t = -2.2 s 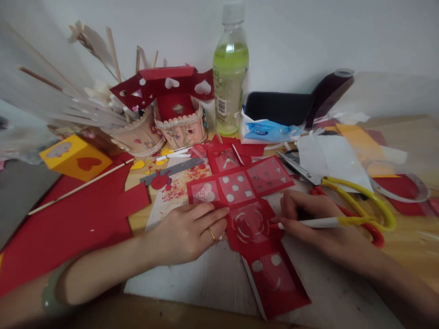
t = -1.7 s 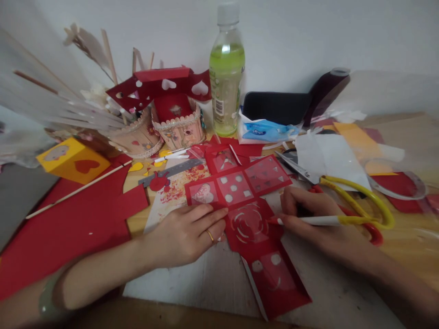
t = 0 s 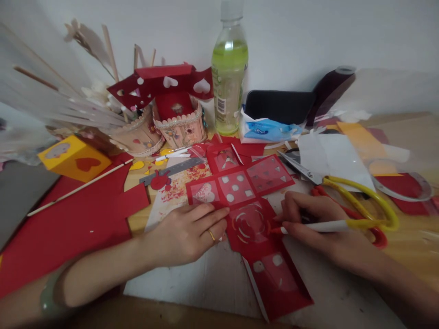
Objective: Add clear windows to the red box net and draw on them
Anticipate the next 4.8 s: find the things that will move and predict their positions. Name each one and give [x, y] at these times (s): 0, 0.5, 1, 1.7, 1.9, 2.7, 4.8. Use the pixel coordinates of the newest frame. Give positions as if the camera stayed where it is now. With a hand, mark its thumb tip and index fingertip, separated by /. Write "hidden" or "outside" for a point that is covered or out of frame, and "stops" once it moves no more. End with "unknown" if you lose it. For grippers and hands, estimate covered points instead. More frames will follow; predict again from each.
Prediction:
white marker with red tip and yellow end: [324, 227] [321, 219] [338, 202] [317, 258] [297, 249] [274, 236] hidden
left hand: [223, 235]/[225, 223] [223, 235]/[227, 222] [224, 234]/[226, 222] [241, 249]/[243, 242] [243, 255]/[243, 251] [236, 223]/[233, 222] [87, 80]/[89, 90]
right hand: [281, 220]/[307, 227] [280, 211]/[303, 222] [295, 195]/[313, 205] [270, 240]/[287, 261] [259, 258]/[269, 260] [261, 250]/[268, 269] unknown

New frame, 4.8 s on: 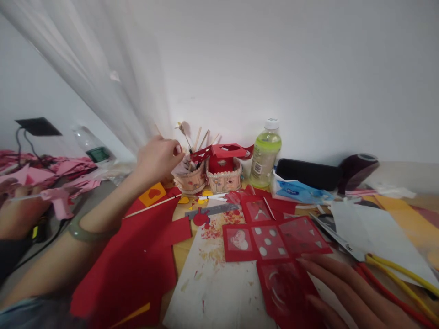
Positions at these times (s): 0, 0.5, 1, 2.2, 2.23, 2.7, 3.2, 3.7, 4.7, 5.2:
white marker with green tip and band: hidden hidden hidden outside outside [341, 277] [344, 281] [356, 301] [340, 312] [342, 315]
left hand: [183, 151]/[180, 155] [193, 162]/[193, 166] [182, 146]/[192, 133] [248, 268]/[241, 268] [251, 273]/[246, 271] [262, 287]/[261, 275] [256, 286]/[259, 278] [255, 287]/[257, 278] stops

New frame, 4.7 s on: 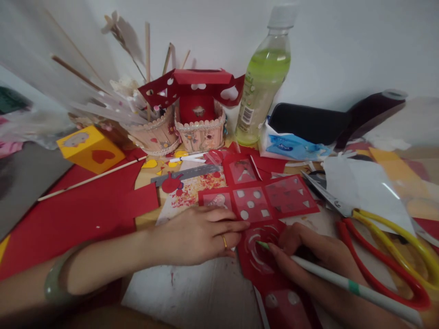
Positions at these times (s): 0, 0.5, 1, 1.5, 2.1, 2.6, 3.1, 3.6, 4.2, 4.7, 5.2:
white marker with green tip and band: [333, 278] [333, 278] [335, 281] [339, 284] [343, 283] [345, 282] [356, 277] [379, 257] [346, 253] [336, 252] [343, 253]
right hand: [270, 247]/[287, 270] [269, 246]/[286, 268] [270, 248]/[289, 272] [272, 251]/[295, 274] [277, 256]/[297, 276] [281, 254]/[299, 272] [287, 251]/[313, 271] [301, 224]/[320, 242] [287, 227]/[304, 243] [279, 228]/[297, 243] [283, 226]/[301, 243]

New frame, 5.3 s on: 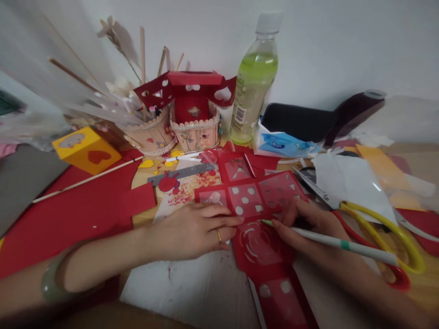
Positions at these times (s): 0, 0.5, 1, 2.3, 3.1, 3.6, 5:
white marker with green tip and band: [327, 240] [335, 240] [338, 240] [357, 241] [329, 264] [328, 263] [335, 255]
right hand: [275, 218]/[291, 233] [279, 221]/[296, 234] [280, 221]/[298, 234] [288, 217]/[315, 238] [268, 246]/[294, 263] [267, 248]/[292, 263] [279, 243]/[306, 258]

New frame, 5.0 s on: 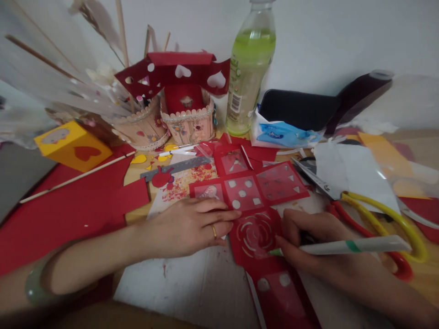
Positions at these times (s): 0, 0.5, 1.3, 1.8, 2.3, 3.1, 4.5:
white marker with green tip and band: [338, 248] [336, 253] [341, 230] [438, 316] hidden [377, 253] [167, 156]
left hand: [227, 239]/[229, 227] [227, 241]/[229, 227] [235, 242]/[240, 227] [277, 288]/[257, 253] [304, 267]/[275, 264] [275, 223]/[307, 190] unknown
right hand: [278, 237]/[306, 252] [271, 241]/[297, 257] [291, 231]/[292, 234] [329, 261]/[338, 284] [363, 253]/[368, 292] [318, 205]/[353, 258] [183, 185]/[171, 179]

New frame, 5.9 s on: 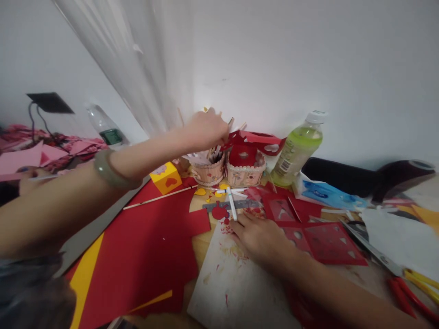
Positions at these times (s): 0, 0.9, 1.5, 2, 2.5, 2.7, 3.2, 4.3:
white marker with pink tip: hidden [305, 242] outside outside outside outside [389, 304] [366, 308]
right hand: [236, 231]/[232, 227] [294, 239]/[290, 249] outside unknown

